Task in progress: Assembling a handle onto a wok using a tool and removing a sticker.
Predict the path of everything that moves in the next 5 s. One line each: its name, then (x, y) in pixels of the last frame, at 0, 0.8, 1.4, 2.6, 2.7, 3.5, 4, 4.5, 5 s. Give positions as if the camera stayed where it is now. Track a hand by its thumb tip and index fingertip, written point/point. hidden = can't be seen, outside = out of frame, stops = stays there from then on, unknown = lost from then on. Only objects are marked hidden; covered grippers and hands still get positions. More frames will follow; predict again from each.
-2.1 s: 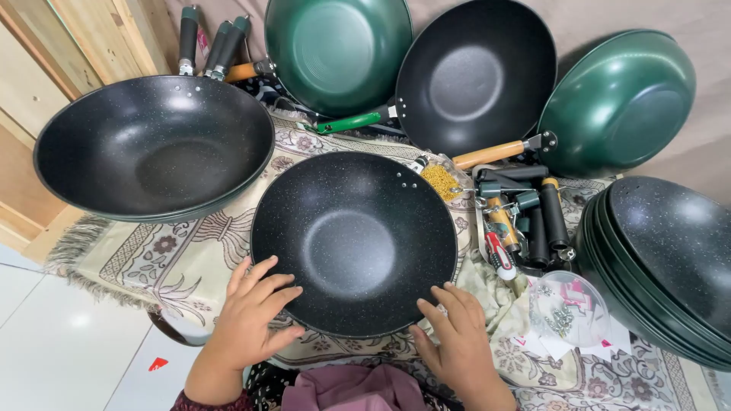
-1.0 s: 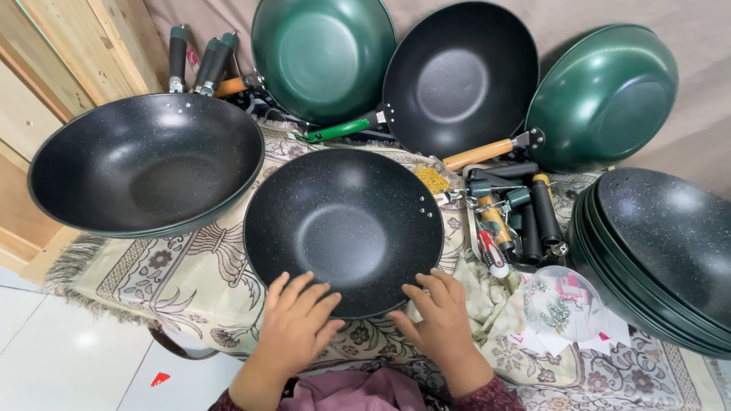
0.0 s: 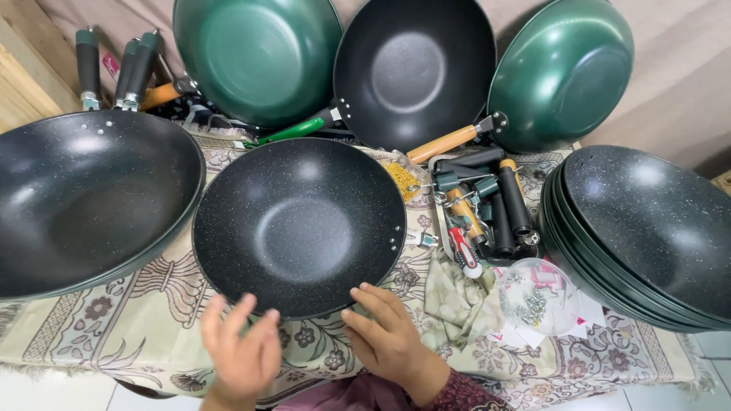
green end cap with ring bolt: (487, 186) (487, 186) hidden hidden (468, 185) (524, 315) (540, 300) (562, 294) (508, 207)
left hand: (271, 326)/(275, 310) (468, 314)/(473, 309) (445, 294)/(455, 287) (446, 294)/(456, 288) (450, 288)/(458, 287) (449, 280)/(449, 288) (425, 245)/(440, 249) (419, 247)/(441, 258) (432, 251)/(448, 261)
right hand: (347, 329)/(344, 313) (528, 211)/(525, 204) (463, 198)/(458, 182) (467, 203)/(456, 173) (468, 203)/(453, 180) (511, 315)/(547, 314) (526, 300)/(567, 300) (548, 290)/(587, 292) (490, 209)/(515, 198)

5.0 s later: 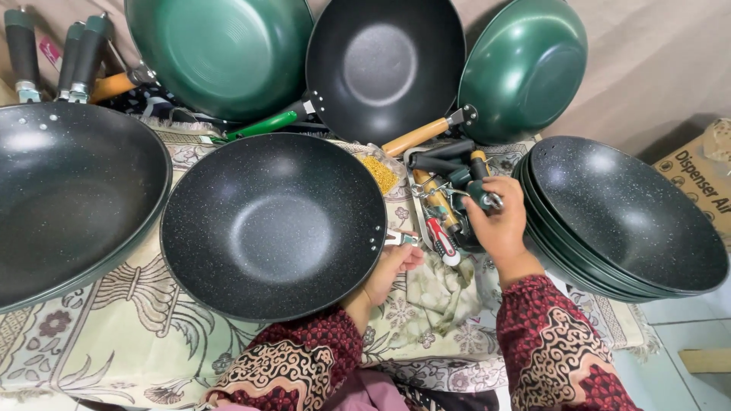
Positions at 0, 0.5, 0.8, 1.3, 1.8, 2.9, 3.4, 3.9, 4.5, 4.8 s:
black cylindrical handle grip: (479, 170) (479, 170) (479, 170) (479, 178) (460, 233) (443, 277) (439, 283) (439, 283) (421, 292) (411, 292)
green end cap with ring bolt: (481, 195) (461, 239) (463, 240) hidden hidden hidden hidden hidden hidden hidden
right hand: (463, 197)/(487, 187) (447, 247)/(458, 225) (450, 254)/(459, 231) (481, 202)/(485, 186) (487, 238)/(490, 232) (495, 292)/(498, 278) (486, 300)/(496, 284) (478, 306)/(490, 292) (453, 312)/(460, 283) (440, 309)/(449, 285)

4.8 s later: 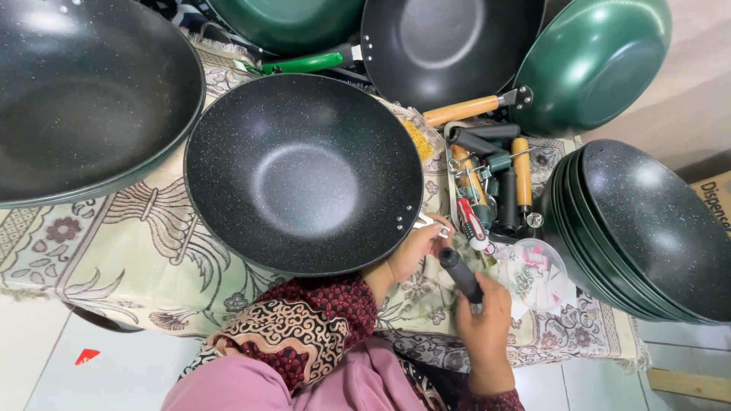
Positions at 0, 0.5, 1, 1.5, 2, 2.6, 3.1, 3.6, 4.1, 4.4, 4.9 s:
black cylindrical handle grip: (461, 275) (475, 269) (469, 270) (470, 267) (475, 265) (485, 266) (490, 266) (497, 260) (495, 251) stops
right hand: (460, 295)/(476, 273) (474, 295)/(492, 268) (475, 301)/(488, 270) (479, 300)/(490, 269) (488, 300)/(497, 264) (498, 294)/(506, 266) (509, 292)/(512, 271) (524, 280)/(543, 261) (525, 264)/(540, 251) (533, 262)/(545, 248) (525, 271)/(542, 253)

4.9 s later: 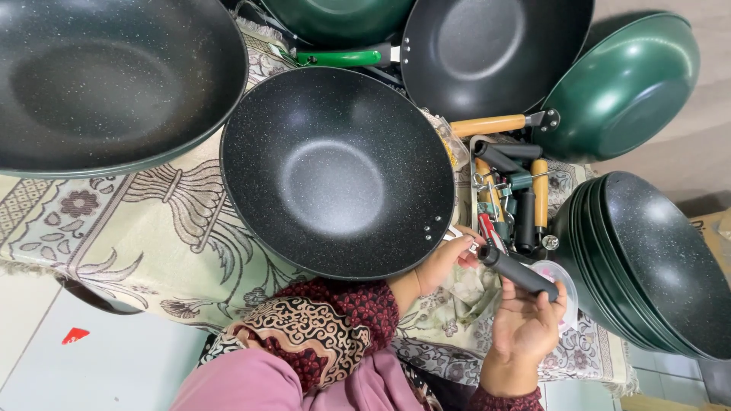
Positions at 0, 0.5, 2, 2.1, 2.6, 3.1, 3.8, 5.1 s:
black speckled wok with metal handle bracket: (337, 174) (339, 173) (336, 175) (336, 174) (336, 175) (332, 176) (363, 179) (342, 173)
black cylindrical handle grip: (519, 273) (518, 275) (514, 275) (512, 274) (508, 274) (501, 274) (535, 287) (517, 275)
left hand: (467, 238)/(482, 240) (468, 239)/(483, 241) (465, 241)/(479, 240) (466, 243)/(479, 240) (486, 290)/(493, 285) (498, 323)/(497, 323) (525, 292)/(548, 277) (525, 269)/(532, 269)
right hand: (544, 295)/(561, 278) (539, 299)/(564, 287) (533, 297)/(568, 289) (528, 297)/(563, 286) (525, 294)/(558, 286) (511, 304)/(553, 286) (498, 327)/(546, 302) (499, 229)/(500, 214)

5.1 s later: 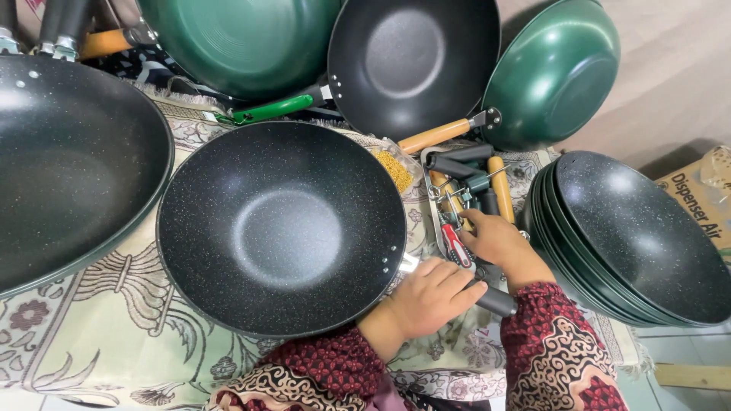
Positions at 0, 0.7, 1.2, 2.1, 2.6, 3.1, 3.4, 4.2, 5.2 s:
black speckled wok with metal handle bracket: (281, 228) (280, 228) (281, 229) (277, 231) (283, 229) (296, 234) (295, 241) (290, 237) (285, 234)
black cylindrical handle grip: (473, 291) (472, 290) (472, 290) (474, 295) (478, 297) (486, 304) (485, 305) (483, 310) (483, 312)
green end cap with ring bolt: hidden (475, 225) (484, 220) (620, 258) (564, 342) (505, 333) (479, 327) (570, 374) (532, 340)
left hand: (479, 284)/(487, 282) (478, 281)/(485, 283) (478, 283)/(483, 285) (470, 294)/(481, 284) (470, 299)/(483, 286) (475, 307)/(491, 293) (485, 309)/(496, 293) (472, 312)/(488, 300) (471, 309)/(484, 300)
right hand: (465, 234)/(465, 218) (467, 228)/(468, 216) (494, 209)/(482, 206) (655, 255)/(647, 245) (587, 353)/(588, 347) (508, 340)/(517, 331) (476, 335)/(474, 335) (556, 368)/(562, 364) (512, 349)/(530, 332)

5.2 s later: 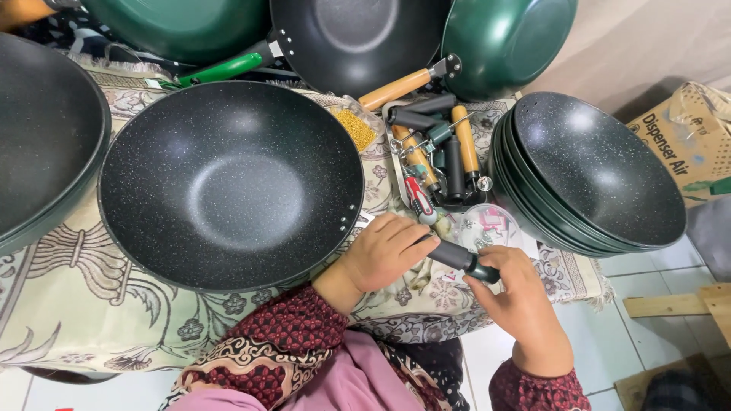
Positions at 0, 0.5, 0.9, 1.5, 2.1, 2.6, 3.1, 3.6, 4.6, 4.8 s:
black cylindrical handle grip: (434, 248) (434, 248) (432, 248) (425, 233) (427, 225) stops
green end cap with ring bolt: (483, 271) (478, 267) (476, 269) (483, 250) (484, 239) (487, 245) stops
left hand: (423, 246)/(435, 236) (424, 248)/(435, 236) (422, 250)/(435, 237) (463, 249)/(471, 237) (470, 233)/(473, 228) (469, 235)/(472, 229) (469, 237)/(473, 229) (472, 241)/(473, 229) stops
right hand: (467, 282)/(480, 263) (458, 279)/(474, 264) (467, 284)/(470, 256) (474, 267)/(483, 231) (516, 256)/(530, 242) (500, 258)/(512, 248) (508, 255)/(515, 243) (501, 259)/(517, 245) (505, 261)/(516, 248) (509, 255)/(514, 243)

